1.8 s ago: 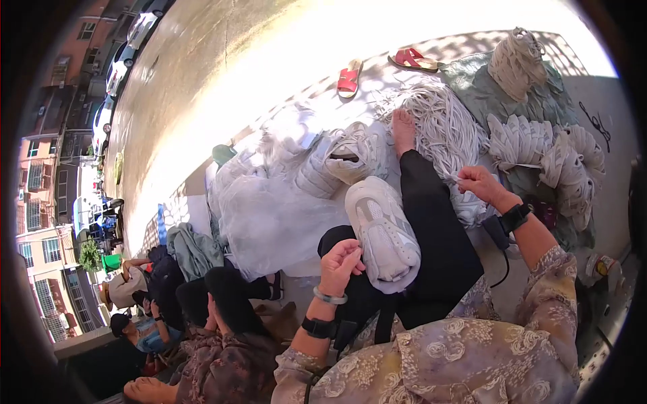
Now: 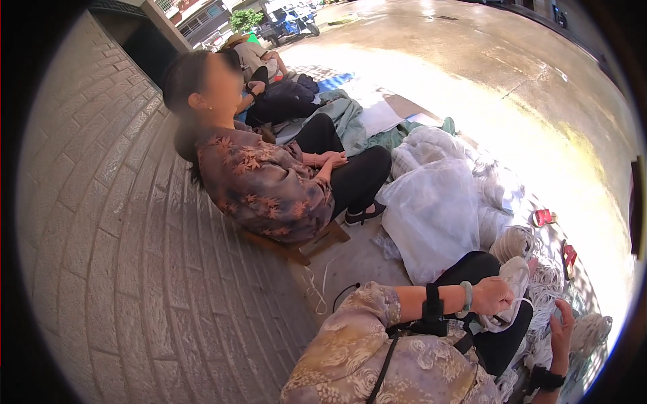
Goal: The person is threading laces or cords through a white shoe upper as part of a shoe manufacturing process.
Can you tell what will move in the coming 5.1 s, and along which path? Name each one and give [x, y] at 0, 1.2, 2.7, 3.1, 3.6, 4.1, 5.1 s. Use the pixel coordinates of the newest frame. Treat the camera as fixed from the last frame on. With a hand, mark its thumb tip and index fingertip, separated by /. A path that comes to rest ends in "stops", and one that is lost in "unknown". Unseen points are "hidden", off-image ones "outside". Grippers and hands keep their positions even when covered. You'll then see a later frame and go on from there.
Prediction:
white shoe upper: [508, 291] [502, 289] [502, 292] [501, 295] [500, 294] stops
white shoelace: [522, 302] [514, 285] stops
left hand: [507, 306]/[503, 305] [491, 308]/[489, 309] [506, 284]/[506, 282] stops
right hand: [554, 319]/[558, 303] [505, 311]/[509, 313] [518, 292]/[516, 293] [516, 292]/[515, 293] [511, 291]/[508, 292] [512, 294]/[515, 287] [509, 282]/[512, 278]

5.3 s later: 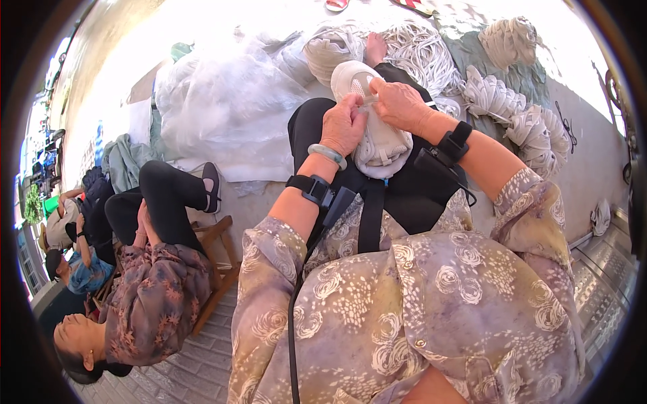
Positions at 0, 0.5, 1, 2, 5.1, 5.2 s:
white shoe upper: [372, 119] [374, 119] [377, 119] [379, 116] [392, 131] [392, 131]
white shoelace: [368, 102] [371, 104] [368, 106] [340, 118] [380, 113] [575, 360]
left hand: [362, 115]/[361, 105] [361, 116]/[363, 102] [360, 112]/[356, 109] [268, 162]/[262, 155] unknown
right hand: [379, 103]/[378, 97] [383, 104]/[385, 104] [378, 109]/[384, 107] [378, 106]/[393, 104] unknown

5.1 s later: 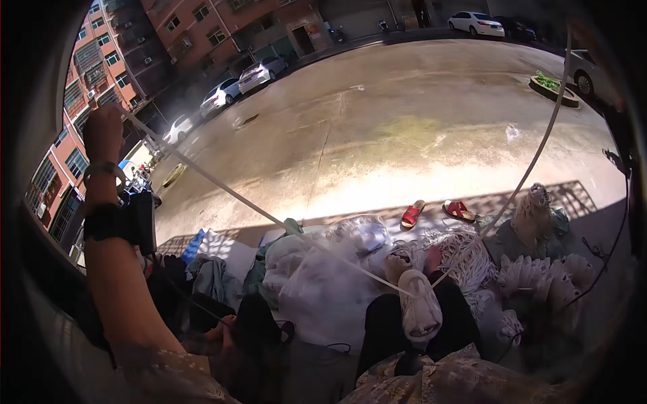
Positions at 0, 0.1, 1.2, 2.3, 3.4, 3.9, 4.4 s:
left hand: [112, 105]/[119, 107] [129, 80]/[134, 82] [202, 126]/[207, 136] [420, 308]/[419, 305] [385, 298]/[387, 300] [406, 302]/[407, 305] [405, 303]/[405, 308]

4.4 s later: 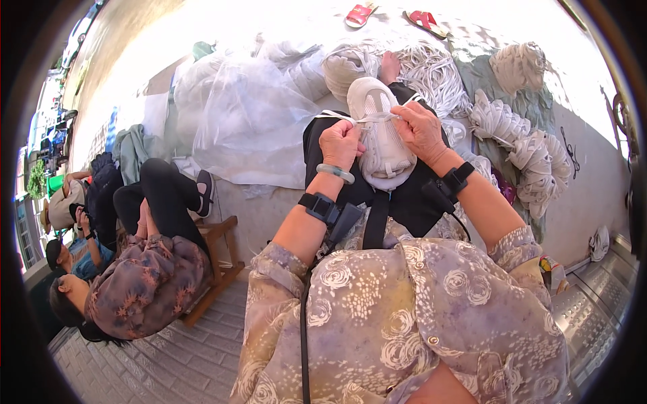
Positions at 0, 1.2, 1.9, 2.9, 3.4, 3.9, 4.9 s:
white shoe upper: [381, 133] [376, 133] [379, 136] [380, 126] [381, 119] [381, 117] [375, 127]
white shoelace: [374, 118] [366, 115] [372, 112] [409, 100] stops
left hand: [360, 124]/[361, 132] [357, 116]/[357, 118] [377, 141]/[364, 113] [374, 124]/[364, 118] [389, 126]/[375, 113] [385, 135]/[383, 121] [359, 126]/[361, 120]
right hand: [399, 120]/[396, 111] [382, 139]/[381, 126] [382, 123]/[376, 116] [377, 122]/[383, 114] [385, 123]/[388, 116] [385, 120]/[389, 110] [376, 128]/[379, 116]

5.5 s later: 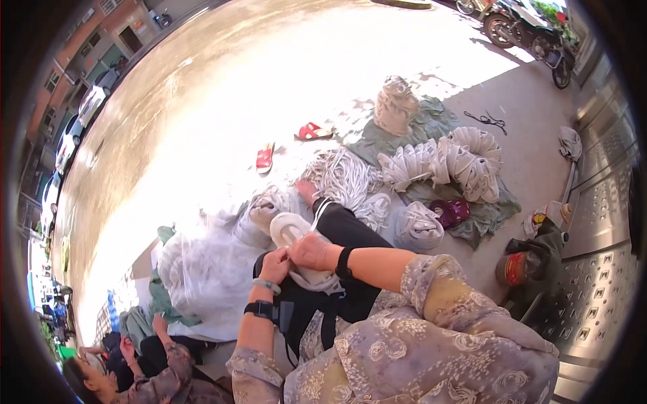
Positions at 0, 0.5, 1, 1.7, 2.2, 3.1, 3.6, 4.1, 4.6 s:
white shoelace: [316, 218] [304, 237] [279, 248] [330, 243] [311, 242] [312, 251] [318, 253] [314, 241] [310, 237]
left hand: [292, 258]/[295, 255] [287, 261]/[285, 253] [307, 265]/[289, 250] [303, 257]/[292, 239] [296, 249]/[295, 242] [296, 246]/[297, 249] [289, 244]/[284, 243] [307, 241]/[270, 231] [314, 244]/[273, 227]
right hand: [297, 254]/[298, 252] [331, 271]/[334, 265] [288, 239]/[293, 239] [433, 228]/[440, 228] [335, 248]/[339, 243] [421, 275]/[427, 275] [414, 244]/[412, 242] [315, 254]/[306, 228] [324, 242]/[321, 232]

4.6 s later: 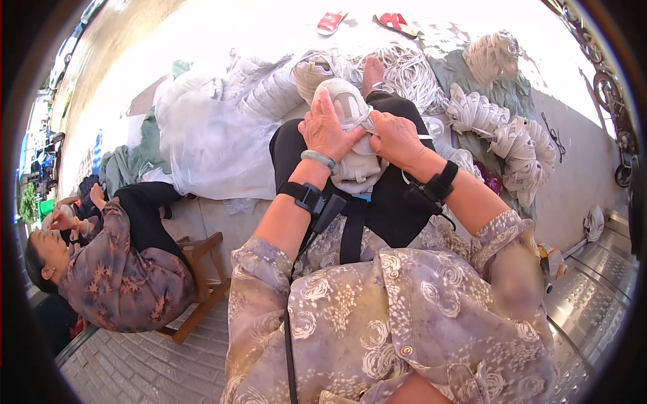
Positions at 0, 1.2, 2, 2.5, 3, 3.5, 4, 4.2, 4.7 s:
white shoelace: [362, 121] [362, 127] [361, 125] [340, 135] [368, 150] [360, 135] [369, 122] [369, 122] [351, 133]
left hand: [362, 131]/[323, 90] [353, 131]/[328, 90] [356, 139]/[351, 139] [208, 276]/[211, 279] [56, 276]/[88, 289] [321, 121]/[326, 127] [359, 138]/[345, 108] [358, 141]/[345, 110] [364, 141]/[355, 101]
right hand: [375, 136]/[378, 123] [374, 133]/[370, 125] [372, 135]/[368, 125] [372, 140]/[372, 125] [399, 139]/[396, 145] [369, 143]/[365, 149] [363, 133]/[351, 133] [365, 133]/[353, 135] [363, 131]/[355, 126]

